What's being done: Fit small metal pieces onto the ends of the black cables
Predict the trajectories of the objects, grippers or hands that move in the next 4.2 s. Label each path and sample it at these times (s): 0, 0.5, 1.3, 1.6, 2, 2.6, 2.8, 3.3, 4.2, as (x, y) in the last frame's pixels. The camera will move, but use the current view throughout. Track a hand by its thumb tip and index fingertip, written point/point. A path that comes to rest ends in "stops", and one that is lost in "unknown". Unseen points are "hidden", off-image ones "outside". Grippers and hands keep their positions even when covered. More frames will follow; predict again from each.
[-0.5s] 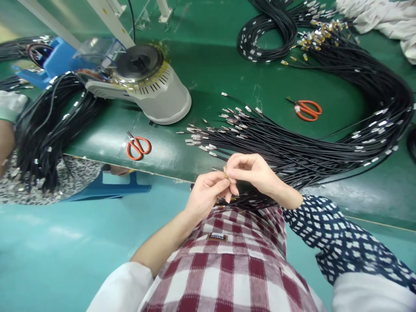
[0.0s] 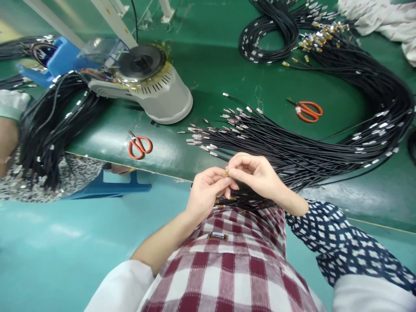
black cable with yellow-wrapped tip: (227, 173) (225, 173) (214, 201) (223, 210) hidden hidden hidden hidden hidden
black cable with metal tip: hidden hidden (227, 175) (226, 174) (224, 167) (248, 155) (246, 154) (224, 155) (225, 141)
left hand: (233, 178)/(229, 180) (231, 177)/(231, 178) (222, 202)/(225, 204) (217, 209)/(223, 211) (227, 213)/(230, 215) (216, 174)/(218, 174) (243, 155)/(246, 143) (228, 154)/(233, 157) (217, 141)/(216, 137)
right hand: (228, 172)/(231, 175) (225, 173)/(224, 171) (243, 172)/(241, 167) (237, 178)/(238, 172) (239, 166)/(238, 169) (249, 161)/(252, 161) (248, 164)/(251, 164) (259, 156)/(256, 167) (224, 126)/(225, 132)

